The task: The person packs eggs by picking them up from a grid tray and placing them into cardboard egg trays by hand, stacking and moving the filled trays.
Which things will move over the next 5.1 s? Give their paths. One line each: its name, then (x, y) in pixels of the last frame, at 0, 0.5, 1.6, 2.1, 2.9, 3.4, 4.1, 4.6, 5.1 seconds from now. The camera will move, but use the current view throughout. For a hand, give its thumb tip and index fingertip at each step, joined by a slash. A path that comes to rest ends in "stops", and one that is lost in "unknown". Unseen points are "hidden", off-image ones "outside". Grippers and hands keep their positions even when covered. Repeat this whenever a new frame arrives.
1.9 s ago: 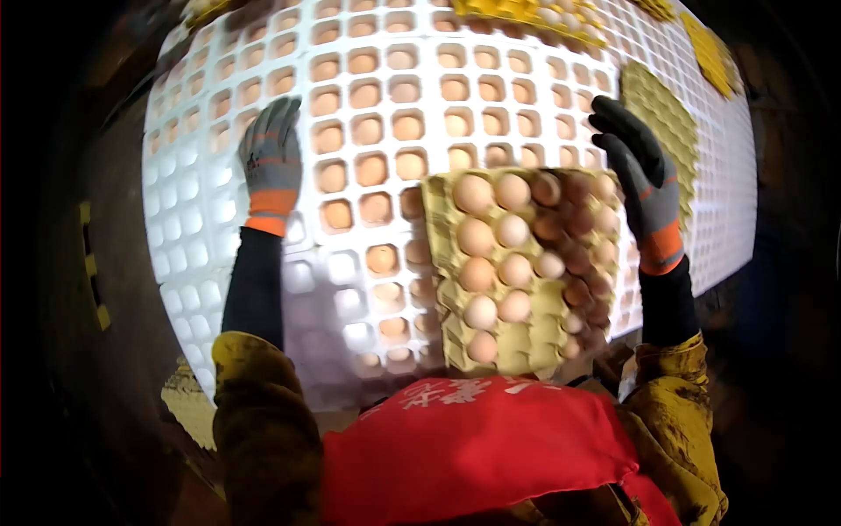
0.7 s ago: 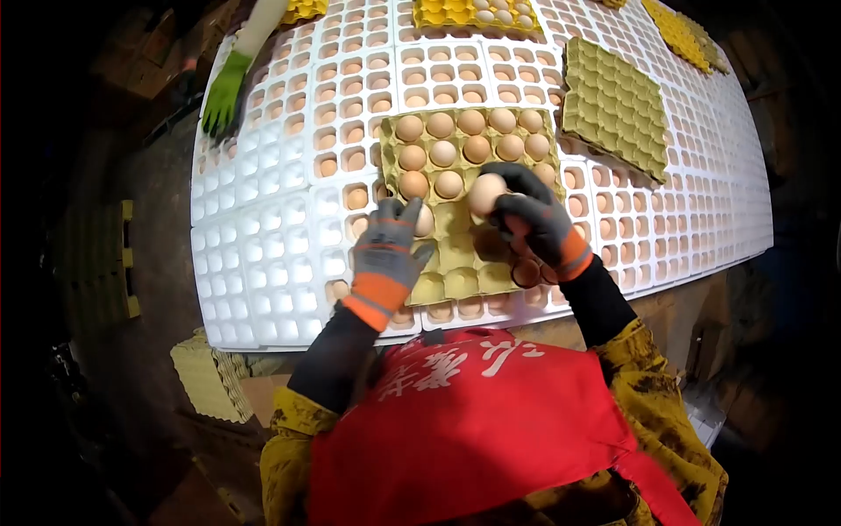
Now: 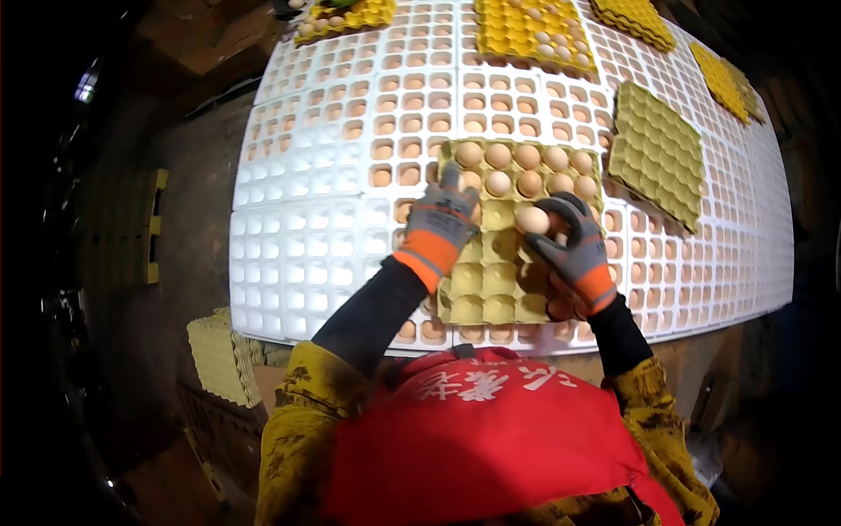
handful of brown eggs: (463, 195) (334, 195) hidden hidden hidden hidden hidden hidden hidden
handful of brown eggs: (539, 224) (429, 154) (321, 150) hidden hidden hidden hidden hidden hidden
handful of brown eggs: (482, 155) (482, 155) (482, 155) (470, 180) (461, 166) (428, 154) (293, 219) (301, 215) hidden
handful of brown eggs: (541, 158) (541, 158) (541, 158) (531, 182) (555, 149) (514, 134) (356, 206) (349, 231) hidden
left hand: (468, 221)/(470, 194) (346, 203)/(327, 184) (316, 183)/(313, 161) (454, 205)/(459, 168) (462, 162)/(465, 139) (432, 171)/(417, 142) (294, 216)/(286, 195) (322, 246)/(314, 221) (380, 249)/(370, 221)
right hand: (530, 238)/(541, 209) (425, 166)/(429, 143) (335, 165)/(324, 143) (530, 196)/(525, 167) (559, 151)/(550, 127) (500, 147)/(507, 125) (357, 208)/(357, 192) (370, 246)/(357, 228) (598, 317)/(601, 286)

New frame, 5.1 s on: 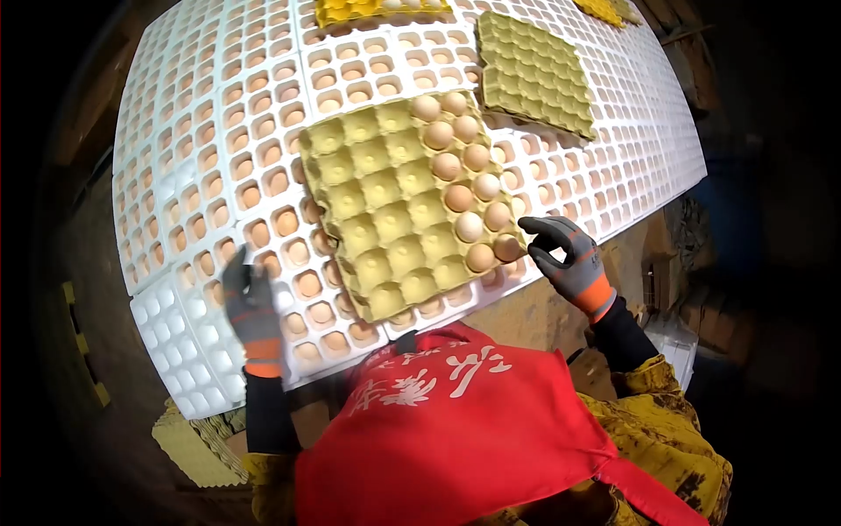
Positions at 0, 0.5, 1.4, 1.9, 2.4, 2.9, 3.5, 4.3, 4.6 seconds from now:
handful of brown eggs: (474, 242) (494, 257) (422, 163) (331, 217) (216, 330) (231, 356) hidden hidden hidden
handful of brown eggs: (505, 237) (554, 228) (489, 181) (483, 223) (242, 316) (227, 287) hidden hidden hidden
handful of brown eggs: (432, 121) (432, 121) (432, 121) (432, 121) (432, 121) (432, 121) (432, 121) (438, 126) (413, 117)
handful of brown eggs: (465, 128) (465, 128) (465, 128) (465, 128) (465, 128) (465, 128) (465, 128) (519, 134) (471, 123)
left hand: (273, 275)/(252, 251) (489, 268)/(481, 238) (452, 183)/(435, 153) (332, 232)/(320, 219) (225, 337)/(206, 328) (243, 352)/(223, 337) (199, 291)/(184, 276) (446, 139)/(444, 113) (411, 127)/(411, 99)
right hand: (526, 256)/(517, 224) (569, 229)/(553, 212) (502, 197)/(495, 170) (495, 230)/(465, 207) (251, 327)/(235, 306) (222, 296)/(210, 279) (321, 321)/(300, 291) (531, 133)/(518, 109) (484, 131)/(480, 102)

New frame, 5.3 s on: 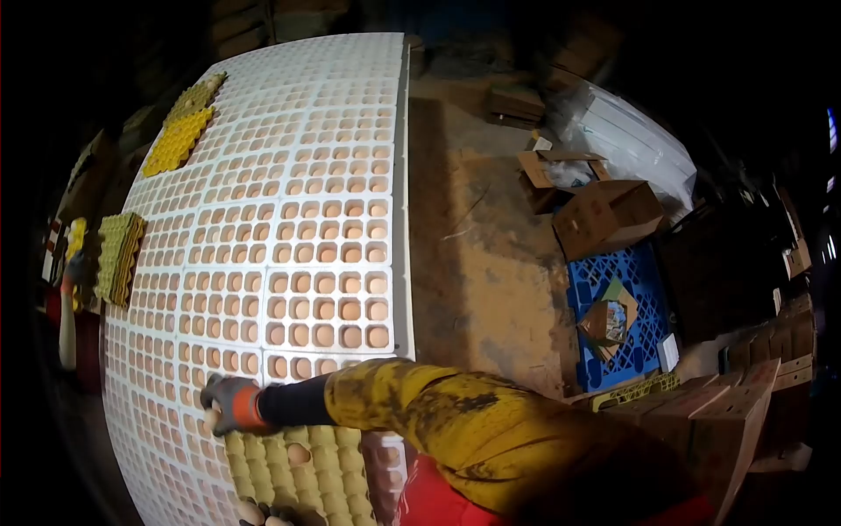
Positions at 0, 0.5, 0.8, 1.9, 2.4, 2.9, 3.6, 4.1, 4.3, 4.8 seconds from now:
olive cardboard egg tray: (296, 480) (296, 480) (296, 480) (296, 480) (296, 480) (296, 480) (307, 434) (280, 228) (293, 238) (293, 238)
handful of brown eggs: (263, 515) outside outside hidden hidden hidden hidden hidden hidden hidden
handful of brown eggs: (213, 414) outside outside hidden hidden hidden hidden hidden hidden hidden
brown egg: (298, 455) (298, 455) (298, 455) (298, 455) (283, 467) outside hidden hidden hidden hidden
handful of brown eggs: hidden hidden hidden hidden hidden hidden hidden (335, 485) (335, 485) (314, 474)
left hand: (252, 525)/(248, 506) outside outside outside outside outside outside outside outside outside
right hand: (221, 423)/(219, 413) outside outside outside (290, 484)/(268, 465) outside/(302, 520) (312, 412)/(295, 390) (314, 203)/(304, 182) (324, 413)/(294, 410) (309, 488)/(301, 485)

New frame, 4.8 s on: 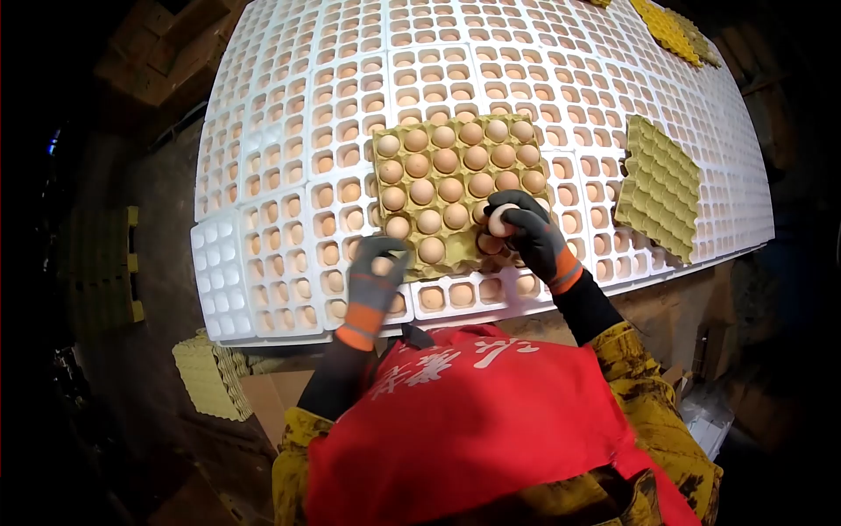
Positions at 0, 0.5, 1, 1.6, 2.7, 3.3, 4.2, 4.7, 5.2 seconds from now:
handful of brown eggs: (384, 264) (395, 227) (351, 213) (204, 249) hidden hidden hidden hidden hidden
handful of brown eggs: (502, 221) (496, 194) (441, 147) (250, 138) (208, 209) hidden hidden hidden hidden
handful of brown eggs: hidden hidden hidden hidden hidden (347, 177) (402, 172) (407, 155) (438, 156)
handful of brown eggs: hidden hidden hidden hidden hidden (369, 164) (496, 172) (498, 143) (471, 123)
left hand: (402, 259)/(401, 243) (404, 226)/(402, 197) (352, 218)/(356, 201) (206, 249)/(200, 244) (193, 233)/(186, 218) (211, 298)/(209, 291) (405, 172)/(404, 159) (411, 153)/(410, 134) (435, 170)/(426, 148)
right hand: (499, 218)/(487, 204) (489, 200)/(477, 171) (432, 146)/(418, 144) (241, 153)/(246, 130) (201, 219)/(195, 207) (254, 279)/(242, 259) (503, 179)/(495, 162) (493, 152)/(484, 132) (473, 142)/(471, 126)

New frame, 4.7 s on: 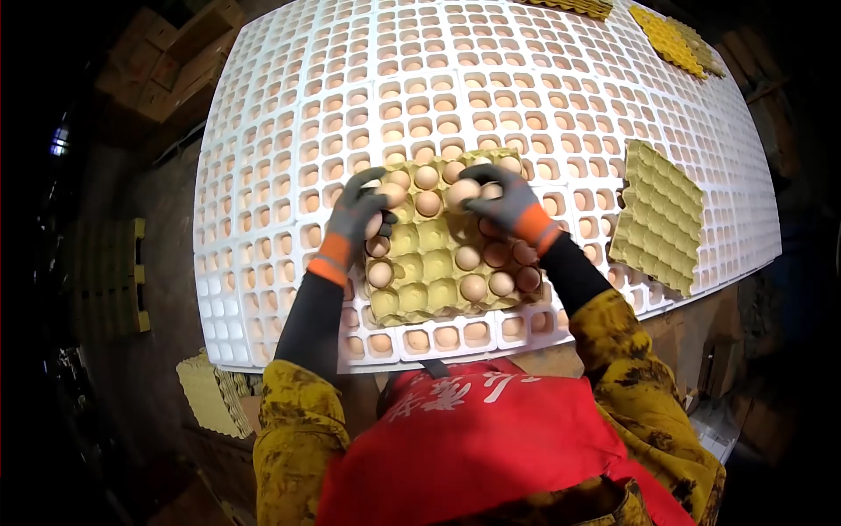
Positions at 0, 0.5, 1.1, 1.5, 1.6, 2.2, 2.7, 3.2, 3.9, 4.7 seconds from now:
handful of brown eggs: (384, 205) (417, 202) (206, 312) (209, 307) (197, 311) hidden hidden hidden hidden hidden
handful of brown eggs: (473, 193) (450, 168) (197, 320) (184, 294) (179, 285) hidden hidden hidden hidden hidden
handful of brown eggs: hidden hidden hidden hidden hidden hidden (464, 290) (503, 285) (451, 244) (227, 362)
handful of brown eggs: hidden hidden hidden hidden hidden hidden (525, 279) (542, 258) (500, 249) (237, 326)
left hand: (389, 201)/(388, 180) (417, 215)/(407, 191) (216, 315)/(202, 307) (211, 303)/(203, 295) (187, 310)/(184, 302) (209, 315)/(204, 306) (454, 309)/(456, 279) (503, 299)/(502, 270) (466, 275)/(462, 251) (233, 363)/(220, 357)
right hand: (473, 198)/(465, 175) (456, 184)/(454, 166) (220, 320)/(212, 301) (199, 295)/(191, 289) (189, 291)/(184, 284) (254, 316)/(243, 302) (529, 298)/(517, 271) (542, 274)/(539, 249) (502, 269)/(505, 241) (224, 346)/(212, 328)

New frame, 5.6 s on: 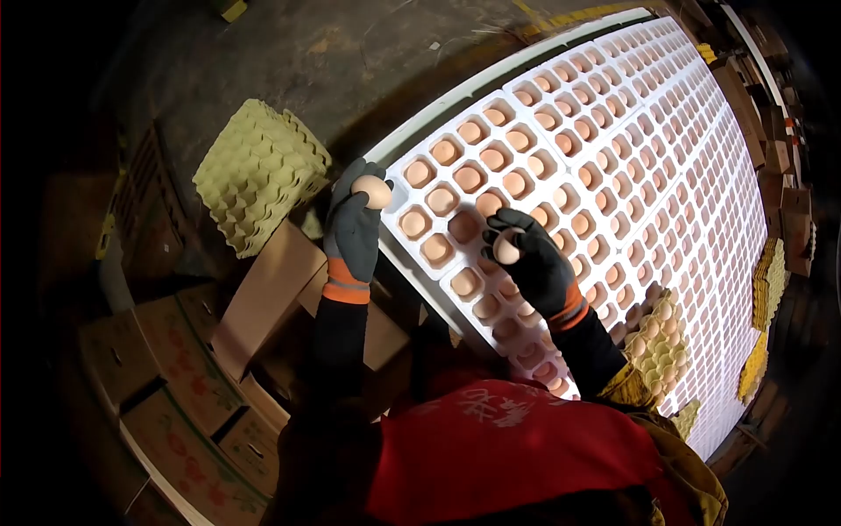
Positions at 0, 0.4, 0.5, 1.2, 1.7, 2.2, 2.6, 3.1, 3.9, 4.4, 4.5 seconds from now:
handful of brown eggs: (507, 247) (530, 297) (535, 304) (642, 421) (643, 404) (643, 404) (643, 404) (643, 404) (643, 404) hidden hidden
brown egg: (653, 330) (653, 330) (653, 330) (653, 330) (653, 330) (654, 331) (664, 380) (658, 416) (613, 480) (562, 484) (557, 477)
brown egg: hidden hidden hidden (658, 398) (658, 398) (658, 398) (660, 401) (658, 423) (663, 432) hidden hidden
left hand: (355, 195)/(362, 163) (387, 191)/(374, 179) (385, 189)/(369, 176) (615, 373)/(621, 359) (620, 353)/(617, 333) (654, 338)/(653, 320) (652, 395)/(663, 377) (654, 423)/(667, 397) (617, 462)/(635, 459) (609, 492)/(622, 494) (606, 484)/(619, 487)
right hand: (510, 248)/(499, 224) (552, 295)/(537, 271) (560, 304)/(544, 282) (643, 428)/(660, 420) (657, 421)/(668, 413) (659, 420)/(668, 413) (657, 410)/(671, 399) (652, 431)/(664, 417) (622, 486)/(619, 469) (564, 489)/(562, 481) (560, 481)/(557, 474)

